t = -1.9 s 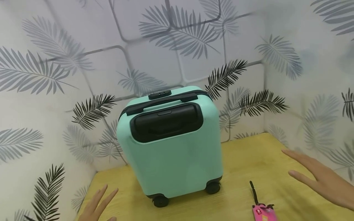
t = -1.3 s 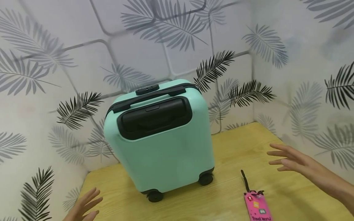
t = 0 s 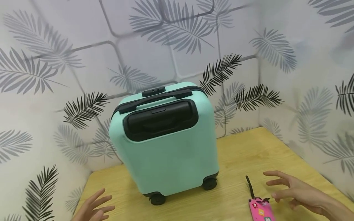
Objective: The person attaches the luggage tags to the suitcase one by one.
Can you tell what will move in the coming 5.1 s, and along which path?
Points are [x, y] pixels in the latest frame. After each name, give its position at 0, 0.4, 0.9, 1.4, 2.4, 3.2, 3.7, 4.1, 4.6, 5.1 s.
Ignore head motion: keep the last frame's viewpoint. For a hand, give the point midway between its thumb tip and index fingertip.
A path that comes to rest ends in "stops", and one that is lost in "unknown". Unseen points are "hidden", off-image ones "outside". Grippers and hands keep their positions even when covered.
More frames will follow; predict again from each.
pink luggage tag: [262, 213] [262, 213] [262, 213] [249, 208] [257, 211] [253, 205] [247, 201] [244, 198] [241, 194] [238, 185]
left hand: [109, 189] [108, 191] [108, 189] [107, 190] [109, 189] [116, 186] [123, 182] [126, 181] [129, 179] [133, 178]
right hand: [261, 176] [258, 185] [253, 191] [249, 194] [251, 190] [247, 182] [244, 175] [242, 171] [239, 164] [241, 159]

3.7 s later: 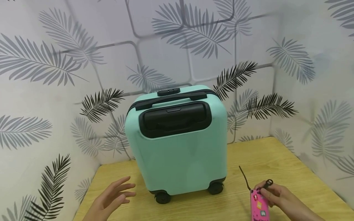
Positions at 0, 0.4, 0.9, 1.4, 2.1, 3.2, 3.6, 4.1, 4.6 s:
pink luggage tag: [260, 207] [258, 203] [254, 199] [251, 189] [254, 186] [250, 182] [247, 180] [242, 176] [237, 174]
left hand: [133, 177] [136, 176] [140, 175] [143, 174] [147, 175] [162, 167] [169, 165] [177, 166] [182, 164]
right hand: [253, 183] [251, 178] [249, 171] [251, 166] [252, 161] [248, 155] [245, 152] [240, 148] [235, 146]

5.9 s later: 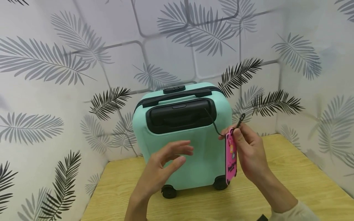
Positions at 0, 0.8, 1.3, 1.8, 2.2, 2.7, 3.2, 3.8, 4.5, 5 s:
pink luggage tag: [231, 156] [224, 144] [219, 129] [218, 125] [216, 122] [213, 119] [209, 116] [202, 114] [193, 115] [189, 115]
left hand: [187, 147] [187, 126] [172, 92] [176, 93] [177, 93] [172, 90] [170, 89] [170, 95] [173, 94] [177, 95]
right hand: [227, 129] [219, 117] [212, 106] [211, 102] [207, 97] [205, 97] [201, 97] [195, 96] [188, 98] [186, 98]

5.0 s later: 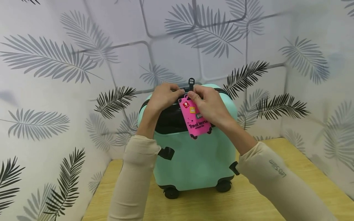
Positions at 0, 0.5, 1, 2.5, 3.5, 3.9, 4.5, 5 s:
pink luggage tag: [195, 116] [193, 117] [191, 119] [190, 115] [188, 113] stops
left hand: [183, 96] [185, 94] [184, 92] [178, 85] [181, 86] [178, 87] [181, 88] [182, 88]
right hand: [192, 99] [192, 100] [190, 102] [186, 101] [186, 97] stops

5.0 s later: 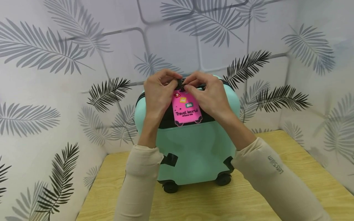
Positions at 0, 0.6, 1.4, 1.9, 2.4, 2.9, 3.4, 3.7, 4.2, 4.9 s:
left hand: [180, 80] [183, 83] [185, 87] [185, 89] [186, 88] stops
right hand: [185, 88] [186, 87] [187, 87] [189, 91] [187, 90] [187, 93] [189, 92] [191, 93] [189, 90] [189, 91]

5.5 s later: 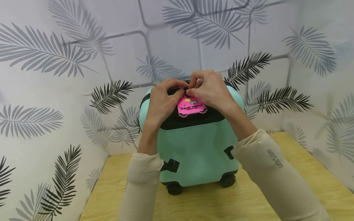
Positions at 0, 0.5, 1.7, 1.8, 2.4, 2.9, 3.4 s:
right hand: [189, 93] [190, 91] [187, 86] [187, 85] [186, 81] [187, 77] unknown

